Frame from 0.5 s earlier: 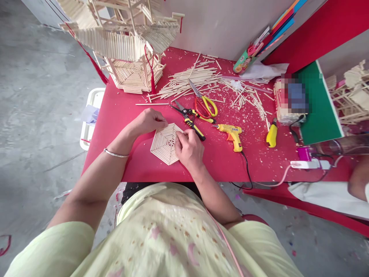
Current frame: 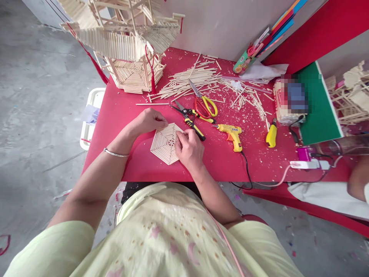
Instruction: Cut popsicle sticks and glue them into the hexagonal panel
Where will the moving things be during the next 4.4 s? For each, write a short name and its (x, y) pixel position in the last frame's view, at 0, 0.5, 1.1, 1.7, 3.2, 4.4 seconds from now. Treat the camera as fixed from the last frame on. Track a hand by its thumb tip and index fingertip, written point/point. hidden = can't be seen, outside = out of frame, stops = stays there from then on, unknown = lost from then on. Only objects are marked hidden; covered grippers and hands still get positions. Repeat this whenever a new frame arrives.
hexagonal stick panel: (169, 143) (169, 143) (167, 145) (162, 147) stops
red and yellow handled scissors: (202, 101) (202, 101) (202, 101) (202, 101) (177, 112) (186, 118)
thin wooden stick: (152, 104) (152, 104) (152, 104) (154, 108) (147, 99) (142, 101)
left hand: (166, 125)/(165, 126) (170, 119)/(162, 126) (158, 114)/(157, 115) (149, 108)/(150, 112) (157, 103)/(159, 106) (152, 102)/(151, 110)
right hand: (180, 140)/(176, 133) (180, 140)/(177, 133) (180, 139)/(179, 133) (181, 141)/(179, 137) (172, 124)/(176, 103) (180, 129)/(186, 117)

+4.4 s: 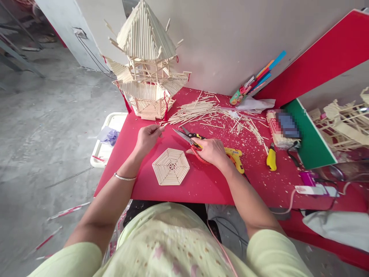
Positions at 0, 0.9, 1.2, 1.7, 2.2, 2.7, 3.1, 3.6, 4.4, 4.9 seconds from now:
thin wooden stick: (159, 129) (167, 145) (161, 150) (159, 152) (159, 152) (160, 153) (161, 153) (161, 152) (158, 155) (159, 155)
left hand: (165, 129)/(163, 134) (162, 145)/(165, 146) (155, 152)/(159, 152) (154, 153)/(158, 154) (155, 154)/(159, 155) (156, 155)/(160, 156) (155, 155)/(159, 155) (156, 155)/(160, 155) (151, 159)/(155, 158) (149, 158)/(153, 159)
right hand: (187, 150)/(192, 140) (185, 166)/(183, 160) (184, 168)/(185, 164) (179, 158)/(179, 148) (176, 158)/(178, 148) (175, 158)/(177, 148) (175, 156)/(175, 146) (167, 152)/(164, 148) (167, 150)/(165, 151) (167, 150)/(165, 151)

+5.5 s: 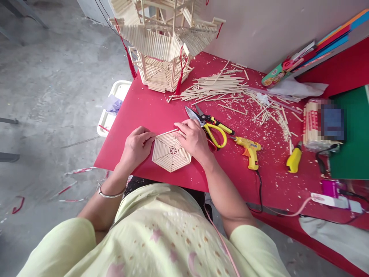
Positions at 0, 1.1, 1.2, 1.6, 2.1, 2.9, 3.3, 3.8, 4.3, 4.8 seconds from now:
red and yellow handled scissors: (205, 127) (205, 127) (205, 127) (205, 127) (205, 127) (202, 125) (223, 98) stops
black and yellow snips: (210, 120) (210, 120) (210, 120) (210, 120) (210, 120) (210, 120) (210, 120) (207, 121) (228, 111) (211, 142)
thin wooden stick: (165, 133) (166, 135) (165, 135) (165, 134) (166, 134) (186, 112) (192, 101) (188, 100) (186, 100) (188, 103)
left hand: (152, 137)/(157, 138) (153, 137)/(157, 138) (153, 137)/(157, 138) (152, 137)/(157, 139) (152, 137)/(157, 139) (171, 119)/(173, 118) (187, 112)/(183, 113) (183, 111)/(180, 112) (181, 110)/(179, 111) (185, 112)/(181, 113)
right hand: (175, 133)/(174, 124) (176, 134)/(175, 130) (176, 134)/(175, 130) (176, 134)/(175, 130) (176, 134)/(174, 128) (212, 138)/(207, 125) (229, 108)/(227, 96) (206, 139)/(215, 121) (221, 118)/(222, 124) (206, 164)/(200, 142)

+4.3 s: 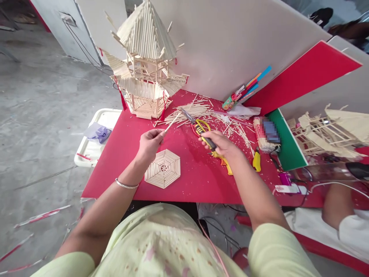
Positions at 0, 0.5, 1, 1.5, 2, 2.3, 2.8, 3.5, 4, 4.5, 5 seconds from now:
black and yellow snips: (201, 132) (193, 155) (180, 146) (180, 145) (184, 147) (185, 148) (186, 146) (189, 152) (184, 148) stops
thin wooden stick: (170, 125) (172, 127) (172, 127) (174, 128) (179, 130) (180, 131) (179, 131) (184, 134) stops
left hand: (167, 133)/(165, 134) (170, 134)/(167, 135) (170, 134)/(167, 136) (170, 134)/(168, 135) (173, 138)/(171, 143) (175, 139)/(171, 146) (176, 139)/(174, 141) (179, 142)/(175, 146) (177, 141)/(172, 147) stops
right hand: (197, 136)/(199, 140) (192, 173)/(185, 156) (185, 163)/(185, 140) (184, 159)/(184, 139) (188, 160)/(185, 141) (188, 161)/(185, 144) (190, 162)/(185, 144) (192, 168)/(186, 152) (189, 162)/(189, 140) (190, 162)/(187, 144) (188, 162)/(186, 145)

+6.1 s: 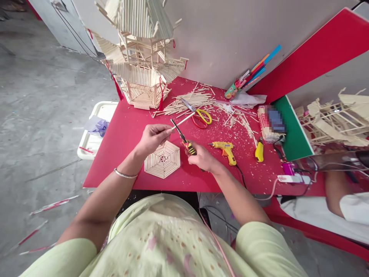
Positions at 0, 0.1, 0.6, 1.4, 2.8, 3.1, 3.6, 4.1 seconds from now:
red and yellow handled scissors: (196, 112) (196, 112) (196, 112) (193, 110) (181, 128) (200, 110) (197, 113) (197, 113)
black and yellow snips: (186, 142) (184, 143) (182, 143) (179, 121) stops
thin wooden stick: (180, 123) (172, 127) (165, 123) (164, 120) (166, 124) (164, 123) (156, 139) (156, 144)
left hand: (175, 131)/(173, 134) (173, 129)/(172, 131) (176, 129)/(173, 112) (168, 120)/(166, 118) (170, 122)/(169, 127) (170, 125)/(166, 126) (162, 137)/(157, 140) (159, 144)/(158, 143)
right hand: (190, 160)/(183, 149) (190, 163)/(178, 152) (193, 164)/(174, 156) (196, 118)/(198, 110) (180, 137)/(180, 126) (197, 115)/(201, 111) (228, 159)/(232, 152) (219, 151)/(218, 146)

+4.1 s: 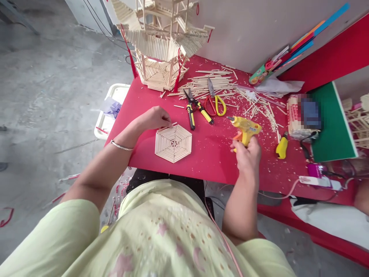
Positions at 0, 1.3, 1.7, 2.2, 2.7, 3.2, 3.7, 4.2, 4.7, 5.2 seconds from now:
yellow hot glue gun: (246, 129) (196, 119) (195, 119) (194, 119) (195, 119) (183, 123) (161, 113) (175, 106) (190, 120) (222, 126)
thin wooden stick: (167, 127) (168, 129) (167, 128) (167, 129) (167, 129) (161, 121) (159, 145) (152, 133) (142, 136) (143, 135)
left hand: (170, 128)/(169, 127) (172, 128)/(170, 129) (172, 128)/(170, 129) (172, 128)/(170, 129) (172, 128)/(169, 129) (160, 123)/(157, 127) (156, 147)/(159, 149) (157, 132)/(154, 132) (159, 141)/(152, 147) (172, 138)/(165, 142)
right hand: (234, 141)/(234, 135) (191, 135)/(194, 131) (191, 134)/(194, 130) (191, 134)/(193, 129) (193, 134)/(194, 131) (186, 139)/(195, 136) (182, 132)/(185, 127) (190, 129)/(198, 126) (186, 138)/(197, 136) (207, 141)/(206, 139)

